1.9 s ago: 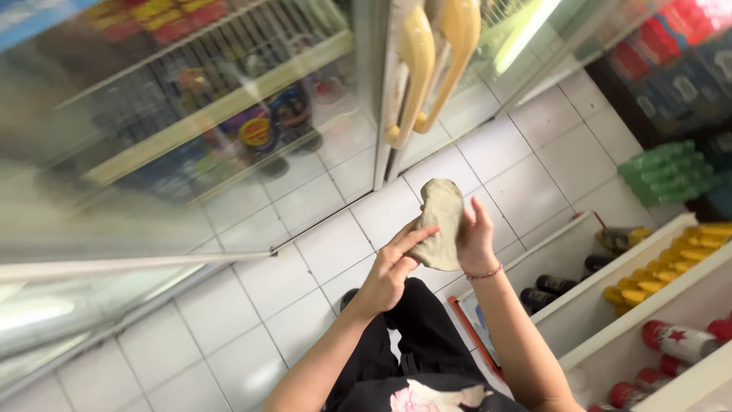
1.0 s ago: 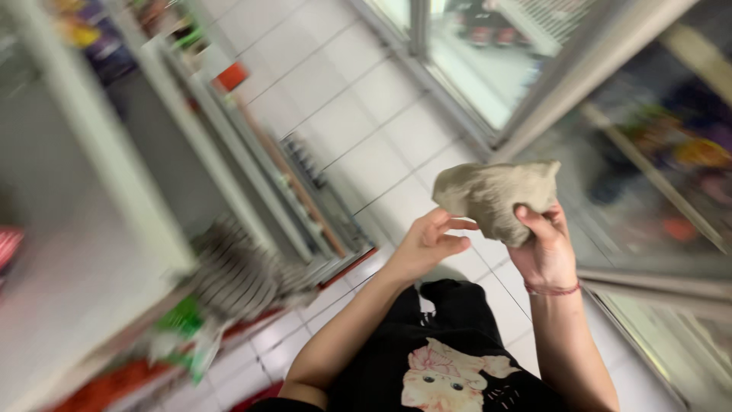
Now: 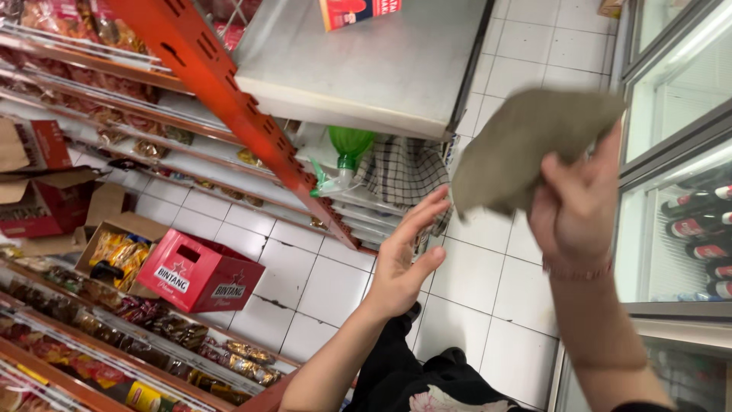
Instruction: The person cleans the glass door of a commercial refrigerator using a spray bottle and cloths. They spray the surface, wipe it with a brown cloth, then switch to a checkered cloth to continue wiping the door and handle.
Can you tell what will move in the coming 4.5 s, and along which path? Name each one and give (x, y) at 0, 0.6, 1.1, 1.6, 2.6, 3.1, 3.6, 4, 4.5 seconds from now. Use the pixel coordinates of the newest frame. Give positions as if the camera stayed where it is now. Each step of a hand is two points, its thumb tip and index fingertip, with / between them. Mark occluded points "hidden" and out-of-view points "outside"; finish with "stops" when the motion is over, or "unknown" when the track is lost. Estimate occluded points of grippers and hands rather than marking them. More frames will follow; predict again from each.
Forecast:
olive-brown cloth: (528, 143) (476, 69) (470, 88) (457, 86) hidden hidden hidden hidden hidden
checkered cloth: (403, 172) (403, 172) (411, 182) (440, 224) outside hidden hidden hidden hidden
left hand: (442, 255)/(446, 211) (410, 233)/(403, 212) (401, 197)/(399, 203) (417, 261)/(418, 221) outside unknown
right hand: (545, 162)/(601, 93) (522, 96)/(527, 70) (519, 116)/(503, 104) (495, 188)/(485, 173) outside unknown

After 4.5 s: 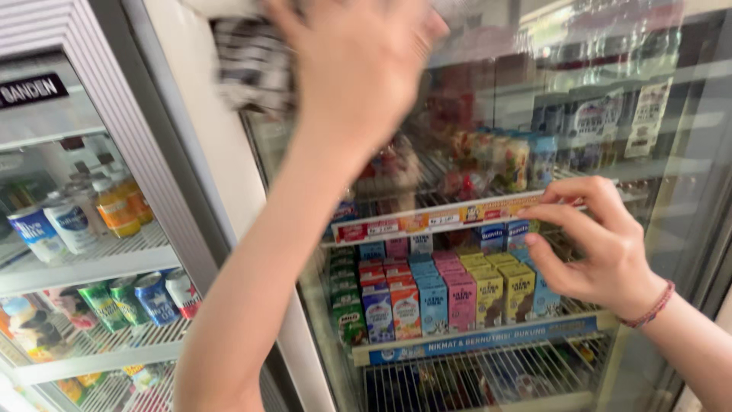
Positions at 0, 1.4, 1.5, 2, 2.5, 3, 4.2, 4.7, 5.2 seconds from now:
checkered cloth: (269, 63) (723, 156) (692, 221) (730, 68) (611, 254) (521, 372) outside (420, 350) outside
left hand: (426, 27)/outside (701, 200)/outside (651, 261)/outside outside (595, 292)/(627, 260) (532, 395)/(543, 375) outside (436, 381)/(454, 366) outside
right hand: (533, 229)/(530, 209) outside outside outside outside (641, 328)/(649, 324) outside outside outside

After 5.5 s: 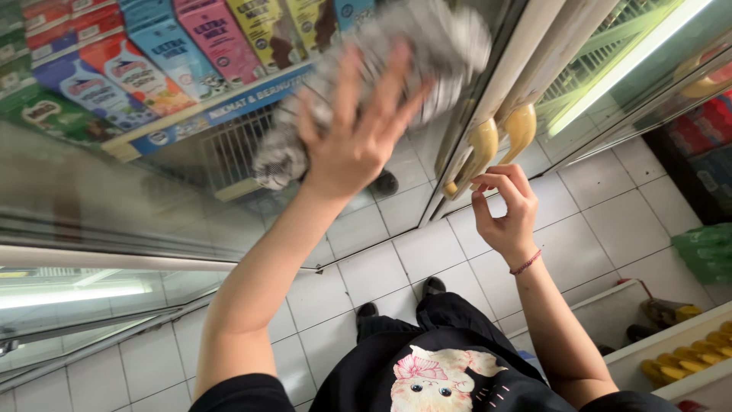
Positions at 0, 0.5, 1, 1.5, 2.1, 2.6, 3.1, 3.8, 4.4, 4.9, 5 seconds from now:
checkered cloth: (372, 92) (405, 95) (392, 188) (311, 174) (103, 233) (205, 245) (301, 259) (280, 214) (328, 245) (340, 201) (384, 204)
left hand: (385, 109)/(412, 89) (429, 115)/(453, 98) (411, 196)/(427, 181) (338, 188)/(343, 178) (160, 238)/(145, 224) (225, 259)/(227, 249) (314, 262)/(310, 261) (304, 214)/(288, 205) (338, 246)/(334, 240) (352, 210)/(356, 202) (392, 211)/(403, 203)
right hand: (480, 191)/(477, 181) (515, 184)/(511, 174) (509, 196)/(504, 187) (437, 225)/(429, 219) (349, 273)/(340, 268) (334, 258)/(327, 255) (354, 244)/(349, 244) (353, 242)/(353, 241) (388, 235)/(390, 230) (406, 219)/(415, 206) (412, 216)/(416, 205)

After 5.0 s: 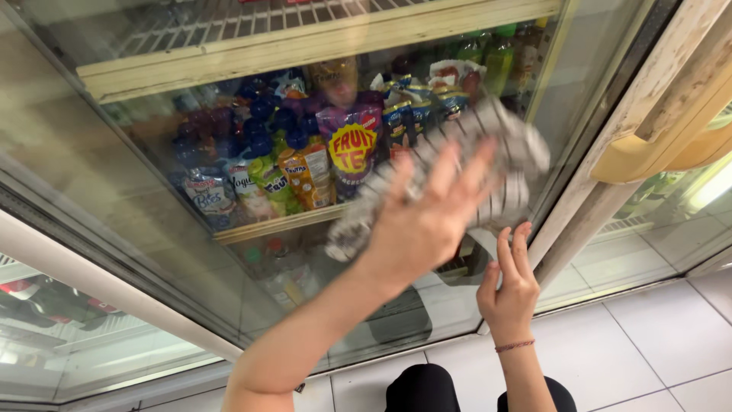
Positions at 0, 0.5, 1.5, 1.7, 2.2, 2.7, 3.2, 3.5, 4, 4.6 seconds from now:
checkered cloth: (446, 177) (276, 202) (405, 148) (506, 217) (395, 257) (480, 301) (456, 283) (471, 314) (372, 317) (343, 367)
left hand: (461, 201)/(498, 168) (319, 236)/(293, 199) (424, 180)/(455, 140) (526, 233)/(560, 214) (409, 275)/(421, 250) (490, 311)/(517, 297) (465, 300)/(482, 286) (483, 322)/(499, 309) (394, 332)/(404, 318) (363, 377)/(376, 363)
right hand: (493, 259)/(504, 232) (489, 258)/(506, 227) (518, 328)/(514, 313) (520, 338)/(514, 326) (515, 361)/(510, 345) (526, 383)/(522, 368) (525, 371)/(520, 358) (509, 361)/(503, 349) (461, 369)/(455, 359) (405, 373)/(397, 364)

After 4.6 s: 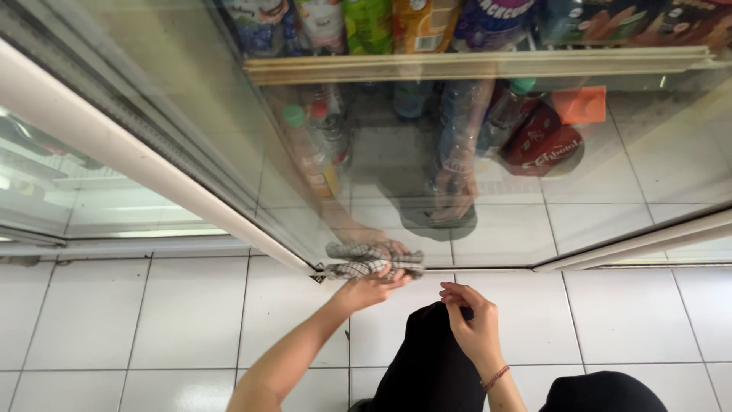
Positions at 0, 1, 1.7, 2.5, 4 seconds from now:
checkered cloth: (368, 269) (295, 252) (349, 274) (497, 291) hidden
left hand: (389, 284)/(407, 274) (321, 266)/(328, 255) (372, 285)/(387, 279) (518, 319)/(530, 312) unknown
right hand: (451, 298)/(443, 285) (396, 293)/(390, 282) (441, 314)/(436, 300) (562, 349)/(559, 334) unknown

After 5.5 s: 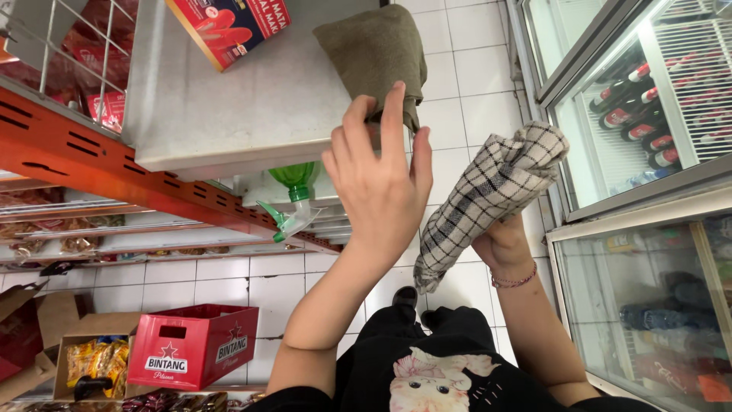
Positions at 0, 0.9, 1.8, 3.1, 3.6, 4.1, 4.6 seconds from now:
olive-brown cloth: (375, 55) (428, 245) (429, 250) outside outside outside outside
checkered cloth: (489, 197) (480, 219) (484, 223) outside outside outside outside
green spray bottle: (296, 185) (296, 185) (316, 270) outside outside outside outside
left hand: (420, 129)/(401, 92) (402, 265)/(400, 242) (289, 279)/(292, 270) outside outside outside outside
right hand: (484, 217)/(480, 178) (466, 223)/(447, 211) (464, 229)/(447, 216) outside outside outside outside

